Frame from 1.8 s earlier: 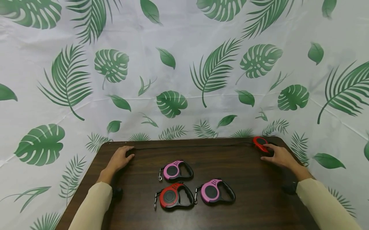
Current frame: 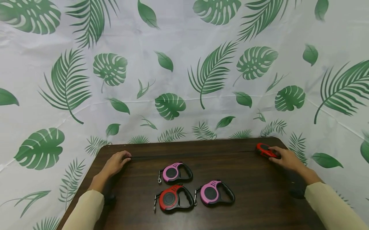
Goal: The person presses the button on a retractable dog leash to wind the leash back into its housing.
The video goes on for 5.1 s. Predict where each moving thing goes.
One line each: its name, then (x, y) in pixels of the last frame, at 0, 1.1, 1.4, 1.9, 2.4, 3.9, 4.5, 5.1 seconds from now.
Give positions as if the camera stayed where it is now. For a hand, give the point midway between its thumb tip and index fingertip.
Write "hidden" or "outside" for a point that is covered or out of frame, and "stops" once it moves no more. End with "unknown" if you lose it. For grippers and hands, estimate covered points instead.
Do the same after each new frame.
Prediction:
red retractable dog leash: (267, 151) (269, 154) (270, 154) (272, 154) (271, 154) (264, 153) (258, 153) (252, 152)
left hand: (133, 158) (124, 155) (122, 156) (121, 156) (119, 156) (123, 156) (127, 155) (131, 154)
right hand: (270, 153) (271, 147) (273, 145) (275, 143) unknown

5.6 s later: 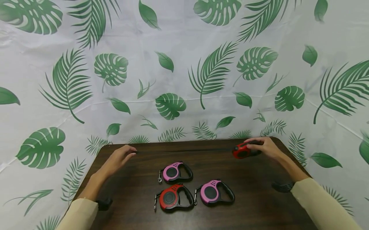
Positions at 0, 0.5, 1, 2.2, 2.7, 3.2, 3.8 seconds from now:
red retractable dog leash: (245, 151) (239, 150) (235, 151) (221, 153) (216, 153) (211, 154) (206, 155)
left hand: (137, 153) (141, 153) (146, 153) (161, 154) (168, 156) (173, 157) (181, 159)
right hand: (248, 144) (242, 143) (238, 144) (225, 147) (220, 147) (215, 148) (209, 150)

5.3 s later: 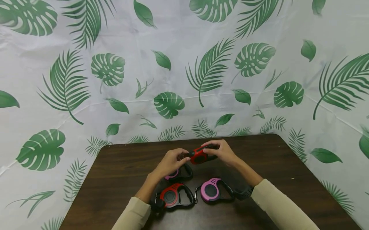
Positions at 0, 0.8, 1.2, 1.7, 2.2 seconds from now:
red retractable dog leash: (201, 156) (207, 160) (209, 162) (212, 165) (212, 166)
left hand: (191, 157) (201, 158) (203, 162) (206, 162) (206, 165)
right hand: (204, 148) (211, 150) (213, 153) (213, 156) (213, 159)

